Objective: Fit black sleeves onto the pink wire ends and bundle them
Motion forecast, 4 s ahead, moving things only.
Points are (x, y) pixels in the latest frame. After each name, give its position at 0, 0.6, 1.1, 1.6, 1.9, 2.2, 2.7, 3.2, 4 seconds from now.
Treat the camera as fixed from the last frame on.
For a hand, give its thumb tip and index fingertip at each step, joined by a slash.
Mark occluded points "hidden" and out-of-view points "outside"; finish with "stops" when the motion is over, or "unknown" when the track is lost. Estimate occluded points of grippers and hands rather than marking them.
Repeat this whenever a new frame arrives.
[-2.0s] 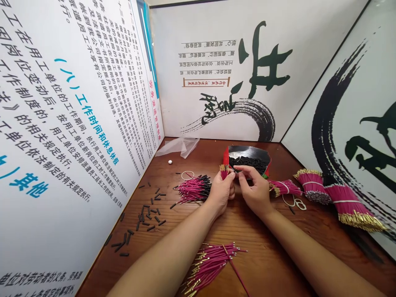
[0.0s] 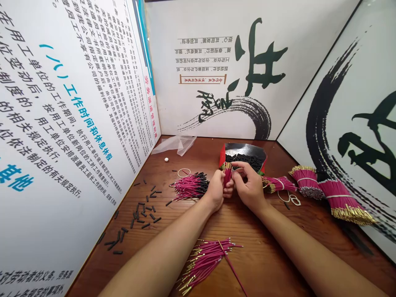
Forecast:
left hand: (226, 174)/(229, 180) (233, 174)/(231, 176) (232, 172)/(226, 173) (233, 170)/(226, 175) (235, 170)/(227, 176) (234, 171)/(227, 176) (234, 172)/(226, 176) (234, 171)/(227, 174) (233, 175)/(226, 175)
right hand: (235, 172)/(231, 164) (234, 173)/(228, 161) (241, 166)/(234, 158) (240, 170)/(238, 171) (243, 164)/(242, 166) (228, 163)/(228, 161) (235, 156)/(234, 160) (238, 168)/(235, 168) (232, 170)/(234, 168)

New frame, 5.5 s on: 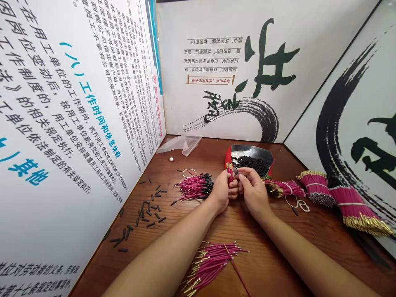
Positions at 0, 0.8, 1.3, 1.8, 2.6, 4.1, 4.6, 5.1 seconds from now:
left hand: (234, 174)/(234, 178) (242, 177)/(237, 177) stops
right hand: (239, 174)/(237, 171) (239, 173)/(239, 171) (239, 174)/(238, 173) (243, 174)/(237, 170) (253, 168)/(254, 169) (245, 156)/(239, 158) (247, 164)/(244, 163) (246, 165)/(243, 164)

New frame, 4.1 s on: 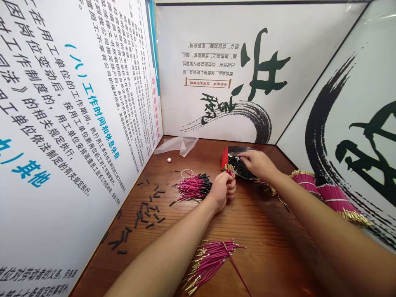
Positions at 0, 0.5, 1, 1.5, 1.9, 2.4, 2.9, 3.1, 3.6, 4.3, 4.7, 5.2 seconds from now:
right hand: (241, 157)/(236, 159) (244, 165)/(241, 164) (242, 166)/(239, 164) (241, 166)/(238, 165) (243, 167)/(240, 164) (243, 167)/(239, 164) (242, 168)/(238, 166) (241, 168)/(238, 167) (234, 172)/(237, 171) (236, 175)/(238, 169) (238, 176)/(234, 166) (239, 176)/(234, 168)

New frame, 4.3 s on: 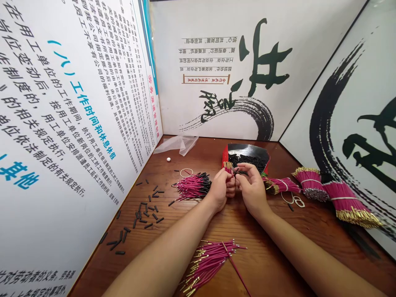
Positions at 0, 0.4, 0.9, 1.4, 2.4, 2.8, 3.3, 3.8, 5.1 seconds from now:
right hand: (236, 174)/(237, 167) (238, 174)/(234, 164) (239, 175)/(233, 166) (240, 175)/(235, 171) (239, 174)/(234, 170) (241, 172)/(238, 172) (251, 160)/(245, 160) (244, 166)/(241, 164) (245, 160)/(248, 165)

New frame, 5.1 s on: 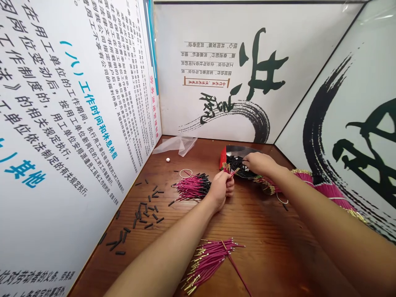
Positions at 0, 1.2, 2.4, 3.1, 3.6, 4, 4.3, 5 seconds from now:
left hand: (233, 177)/(228, 178) (239, 171)/(232, 174) (240, 172)/(233, 174) (237, 173)/(231, 174) (235, 176)/(228, 175) (227, 171)/(228, 178) (230, 172)/(227, 174) (239, 175)/(232, 173)
right hand: (243, 162)/(245, 166) (247, 168)/(244, 167) (237, 173)/(242, 169) (247, 170)/(249, 164) (242, 173)/(239, 172) (244, 167)/(244, 173) (244, 159)/(238, 159) (244, 168)/(241, 167)

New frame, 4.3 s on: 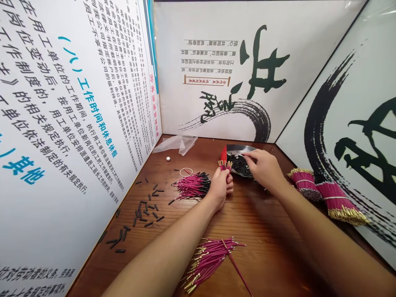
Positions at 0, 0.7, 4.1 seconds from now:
left hand: (231, 171)/(227, 173) (240, 174)/(233, 171) (234, 179)/(229, 175)
right hand: (245, 158)/(239, 158) (244, 166)/(242, 166) (235, 170)/(233, 172)

